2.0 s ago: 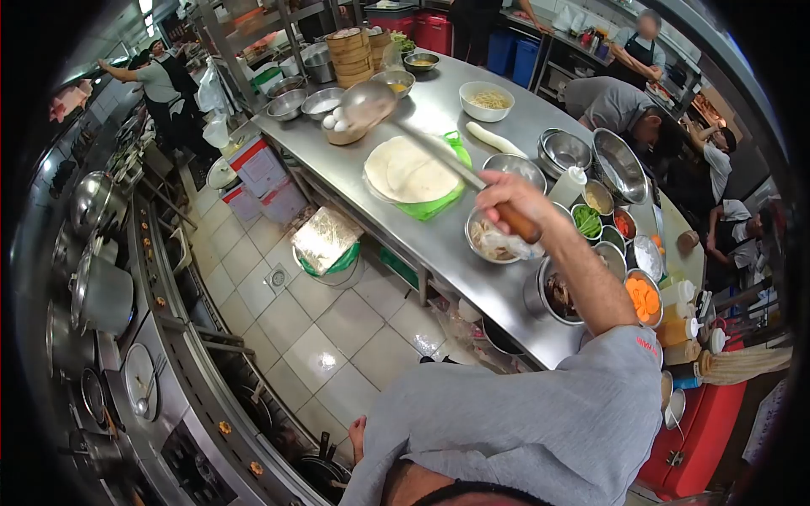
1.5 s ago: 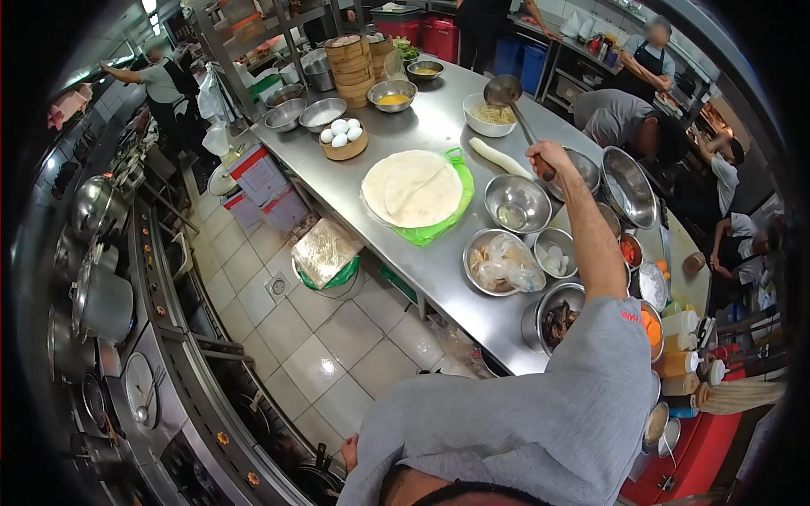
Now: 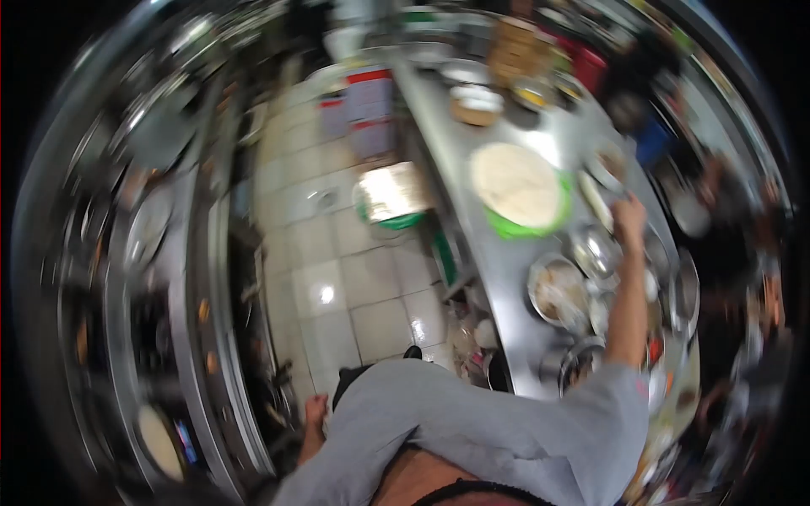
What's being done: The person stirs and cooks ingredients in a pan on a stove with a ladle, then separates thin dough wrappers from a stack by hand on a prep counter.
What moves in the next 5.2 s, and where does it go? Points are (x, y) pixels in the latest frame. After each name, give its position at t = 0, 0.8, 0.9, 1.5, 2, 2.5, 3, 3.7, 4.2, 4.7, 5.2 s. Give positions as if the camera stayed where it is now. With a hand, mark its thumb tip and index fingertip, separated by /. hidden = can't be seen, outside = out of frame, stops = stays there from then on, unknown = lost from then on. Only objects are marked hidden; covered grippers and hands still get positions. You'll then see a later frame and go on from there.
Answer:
long steel ladle with wooden handle: (620, 187) (149, 424) (146, 431) (144, 434) (142, 427) (153, 442) (153, 444) (150, 435) (149, 438) (151, 439) (158, 453)
green bok choy piece: hidden (173, 463) (173, 463) (173, 463) (173, 463) (164, 475) (156, 477) (156, 481) (156, 481) (156, 481) (145, 492)
left hand: (326, 393)/(325, 399) (296, 446)/(303, 450) (295, 455)/(303, 459) (313, 447)/(317, 447) (298, 448)/(306, 449) (297, 450)/(305, 451) (297, 455)/(309, 455) (301, 454)/(310, 453) (286, 454)/(296, 453) (213, 481)/(213, 470) (196, 476)/(201, 473)
right hand: (614, 206)/(618, 195) (190, 417)/(172, 407) (176, 415)/(161, 409) (151, 426)/(151, 417) (151, 413)/(148, 408) (160, 426)/(160, 422) (164, 422)/(157, 421) (169, 422)/(158, 416) (166, 428)/(157, 421) (167, 426)/(158, 420) (166, 442)/(166, 434)

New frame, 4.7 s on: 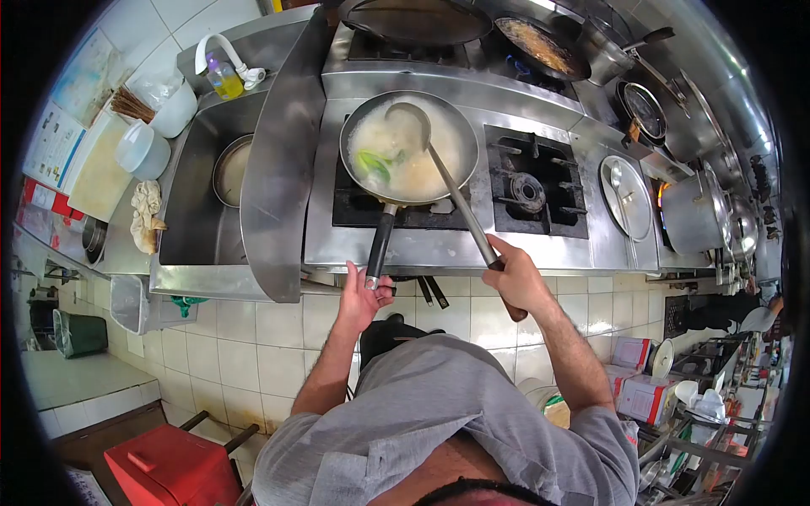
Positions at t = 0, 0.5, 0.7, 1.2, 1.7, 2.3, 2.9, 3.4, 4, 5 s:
long steel ladle with wooden handle: (457, 196) (446, 226) (454, 222) (473, 202) (446, 202) (440, 232) (439, 223) (439, 239) (430, 240) (424, 246)
green bok choy piece: (373, 164) (381, 174) (382, 176) (426, 182) stops
left hand: (363, 265)/(380, 269) (383, 256)/(385, 264) stops
right hand: (490, 275)/(490, 236) (488, 305)/(481, 271) (492, 304)/(485, 269) (510, 294)/(510, 255) (472, 270)/(467, 237) (480, 302)/(470, 273) (481, 306)/(479, 265) (478, 329)/(472, 286) (471, 340)/(472, 295) (467, 348)/(470, 304)

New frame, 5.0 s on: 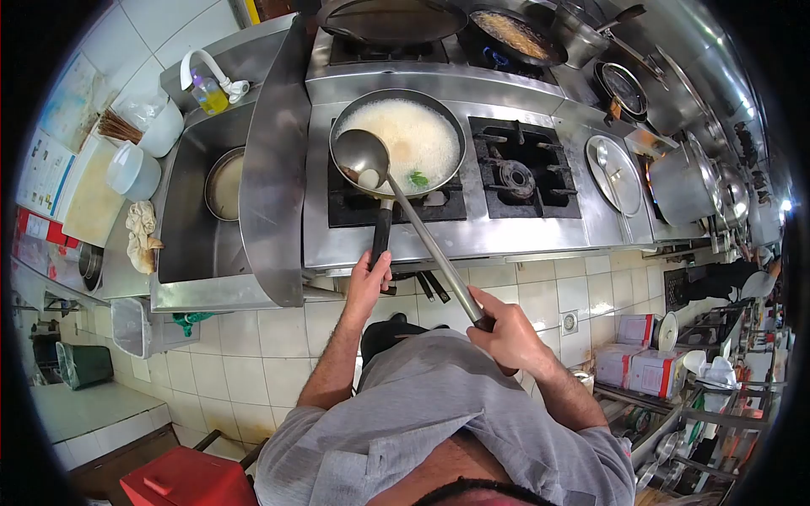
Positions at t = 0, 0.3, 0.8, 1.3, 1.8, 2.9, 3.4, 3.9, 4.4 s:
long steel ladle with wooden handle: (423, 235) (425, 220) (550, 255) outside outside outside (603, 419) (462, 189) (415, 210)
white fish ball: (368, 178) (354, 168) (513, 141) (667, 485) outside hidden hidden hidden hidden
left hand: (387, 254)/(390, 258) (363, 254)/(386, 258) (392, 303)/(395, 316) (407, 345)/(397, 346) (436, 382)/(430, 374) (420, 380)/(409, 379) (410, 368)/(404, 363) (324, 325)/(322, 334) (348, 346)/(348, 355)
right hand: (475, 331)/(474, 288) (471, 306)/(463, 270) (560, 367)/(557, 325) outside outside outside (548, 493)/(572, 468) (490, 283)/(491, 248) (450, 263)/(446, 237)

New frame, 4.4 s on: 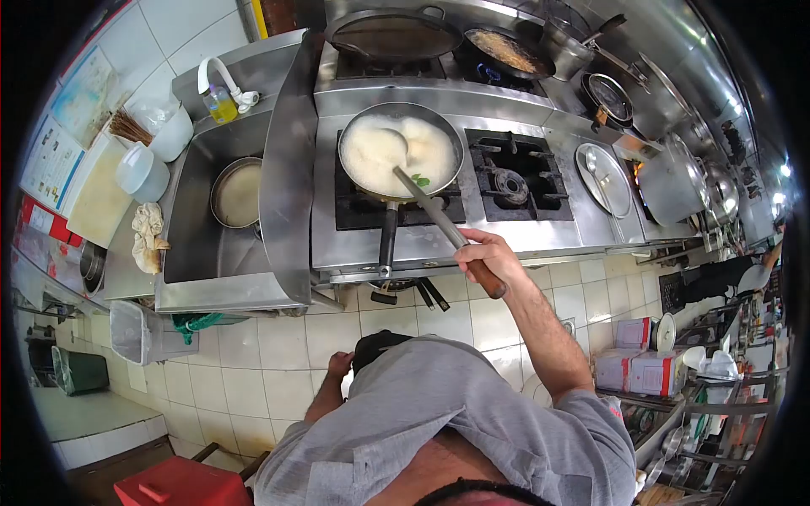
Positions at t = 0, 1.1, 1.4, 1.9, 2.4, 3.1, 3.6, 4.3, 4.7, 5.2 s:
long steel ladle with wooden handle: (428, 206) (470, 186) (483, 207) (470, 212) (452, 223) (442, 227) (433, 232) (535, 299) (616, 472) outside
green bok choy piece: (419, 181) (419, 181) (419, 181) (400, 186) (381, 182) (374, 178) (366, 168) (462, 161) (654, 371) outside
left hand: (351, 352)/(350, 361) (348, 350)/(347, 346) (349, 343)/(346, 347) (347, 341)/(345, 348) (348, 338)/(345, 343) (345, 333)/(343, 340) (339, 335)/(334, 342) (366, 331)/(360, 336) (408, 362)/(402, 363) (450, 410)/(444, 405)
right hand: (460, 253)/(455, 233) (514, 272)/(510, 235) (532, 274)/(526, 243) (536, 282)/(523, 249) (521, 301)/(508, 263) (503, 316)/(496, 277) (465, 315)/(465, 276) (536, 390)/(536, 352) outside outside

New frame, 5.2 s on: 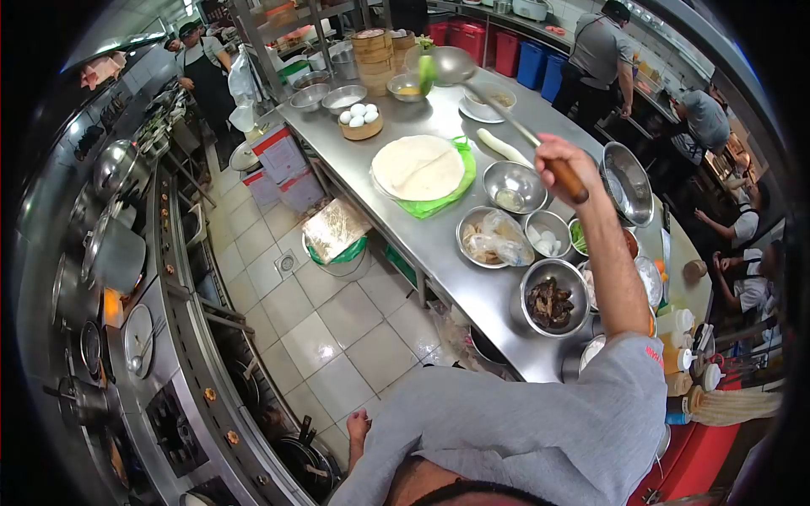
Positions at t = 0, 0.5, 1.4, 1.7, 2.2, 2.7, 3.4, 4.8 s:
long steel ladle with wooden handle: (506, 116) (504, 106) (222, 204) (174, 267) (165, 277) (161, 288) (125, 402) outside
frying pan of milky broth: (199, 501) (199, 501) (199, 501) (199, 501) (199, 501) (199, 501) (199, 501) outside
green bok choy piece: (427, 72) (479, 97) hidden hidden hidden hidden hidden hidden
left hand: (363, 407)/(363, 412) (355, 424)/(359, 430) (207, 386)/(211, 392) (216, 389)/(217, 399) (222, 399)/(220, 399) (222, 399)/(219, 398) (294, 403)/(300, 413) outside
right hand: (537, 148)/(533, 135) (517, 132)/(518, 123) (256, 199)/(256, 210) (210, 253)/(210, 251) (202, 259)/(202, 256) (203, 267)/(203, 261) (177, 366)/(171, 365) (215, 501)/(209, 501)

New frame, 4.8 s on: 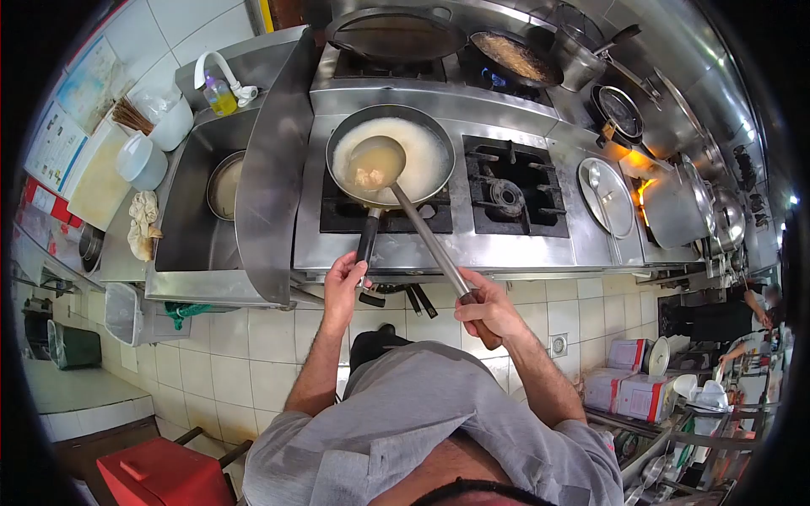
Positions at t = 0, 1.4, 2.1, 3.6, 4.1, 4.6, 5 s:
long steel ladle with wooden handle: (424, 234) (440, 180) (508, 334) hidden hidden hidden hidden
left hand: (363, 263)/(359, 252) (277, 449)/(396, 485) (549, 376)/(533, 384) outside outside outside outside
right hand: (458, 314)/(453, 269) (472, 270)/(466, 233) (530, 372)/(547, 358) outside outside outside outside

